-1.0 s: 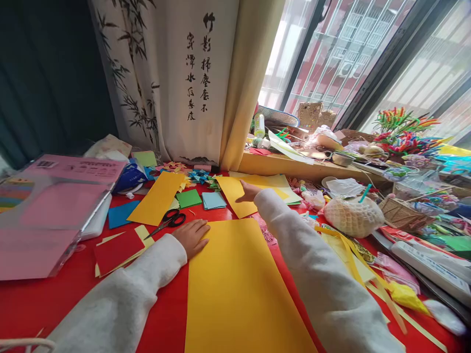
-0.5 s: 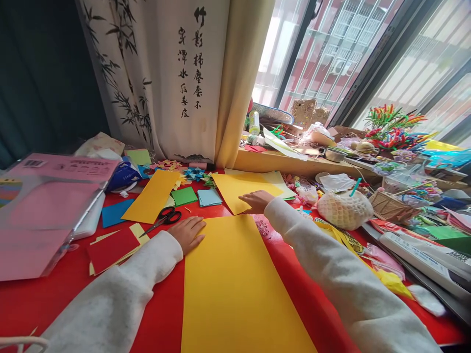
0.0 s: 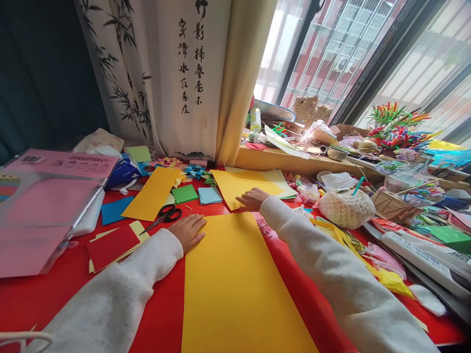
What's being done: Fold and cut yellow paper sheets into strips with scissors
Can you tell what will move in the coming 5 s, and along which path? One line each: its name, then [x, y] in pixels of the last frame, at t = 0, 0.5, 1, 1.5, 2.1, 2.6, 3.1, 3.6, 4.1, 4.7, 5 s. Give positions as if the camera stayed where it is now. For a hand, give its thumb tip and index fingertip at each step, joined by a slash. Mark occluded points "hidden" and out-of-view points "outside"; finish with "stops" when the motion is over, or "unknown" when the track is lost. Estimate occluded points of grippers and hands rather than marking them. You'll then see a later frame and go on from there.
smaller yellow paper sheet: [241, 187] [241, 180] [239, 172] [247, 169] [249, 169] [247, 168] [248, 168] [249, 169] [247, 169] [247, 172] [241, 184]
green origami star ring: hidden hidden [216, 180] [216, 180] [216, 180] [218, 180] [218, 181] [223, 209] stops
green origami star ring: hidden hidden hidden hidden hidden hidden hidden [223, 174] [221, 176] [223, 171] [218, 145]
right hand: [241, 209]/[240, 201] [241, 185]/[241, 187] [255, 171]/[253, 173] [262, 170]/[258, 170] [265, 170]/[260, 171] [262, 171]/[259, 171] [262, 172]/[259, 172] [262, 172]/[259, 172] [260, 174]/[259, 177] [257, 173]/[256, 175] [241, 178]/[241, 169]

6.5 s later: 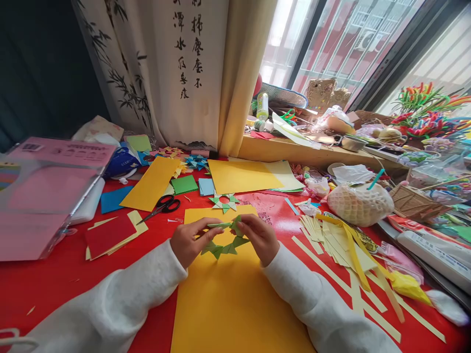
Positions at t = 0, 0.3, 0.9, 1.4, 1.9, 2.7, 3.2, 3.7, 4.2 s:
green origami star ring: [226, 237] [225, 237] [223, 237] [221, 238] [220, 239] [221, 238] [219, 241] [219, 244] [220, 248]
right hand: [240, 225]/[235, 223] [240, 229]/[235, 226] [243, 231]/[237, 227] [242, 232]/[236, 229] [242, 232]/[236, 228] [241, 231]/[236, 228] [238, 235]/[231, 231] [233, 230]/[229, 225] [232, 230]/[230, 237]

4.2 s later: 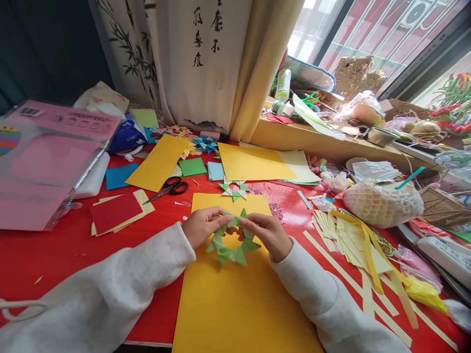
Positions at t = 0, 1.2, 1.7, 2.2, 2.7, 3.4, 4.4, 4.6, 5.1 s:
smaller yellow paper sheet: [254, 163] [254, 163] [254, 163] [262, 154] [267, 145] [280, 143] [280, 142] [279, 141] [272, 151]
green origami star ring: [235, 189] [235, 189] [235, 189] [235, 189] [240, 186] [238, 153] hidden hidden hidden
green origami star ring: [233, 238] [230, 229] [195, 171] [203, 176] [232, 189] [236, 150] hidden hidden hidden
left hand: [232, 218]/[234, 219] [226, 209]/[225, 211] [185, 165]/[186, 168] [198, 166]/[198, 174] [233, 184]/[222, 171] [235, 150]/[227, 142] [240, 155]/[241, 152] [239, 157]/[240, 153] [235, 134]/[233, 131]
right hand: [245, 219]/[242, 227] [244, 222]/[241, 219] [263, 186]/[257, 180] [263, 166]/[260, 163] [283, 161]/[281, 159] [295, 161]/[292, 161] [296, 161]/[293, 160] [291, 161]/[290, 158] [265, 168]/[256, 161]

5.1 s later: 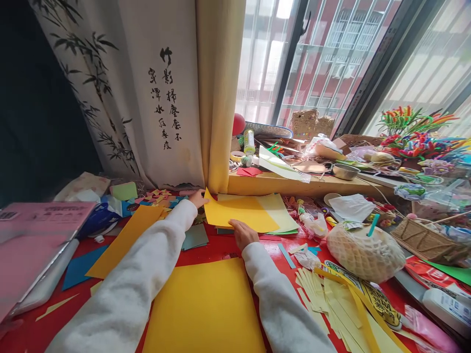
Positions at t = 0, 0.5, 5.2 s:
smaller yellow paper sheet: [239, 213] [236, 212] [230, 218]

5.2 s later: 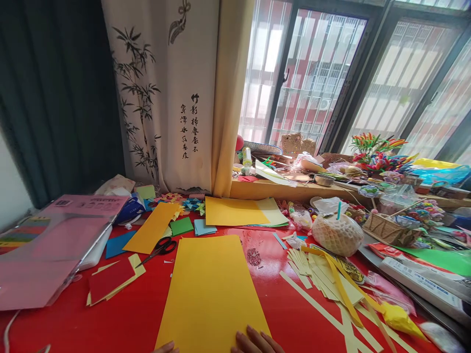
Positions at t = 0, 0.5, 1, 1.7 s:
large yellow paper sheet: [211, 291] [211, 291] [210, 311] [203, 324]

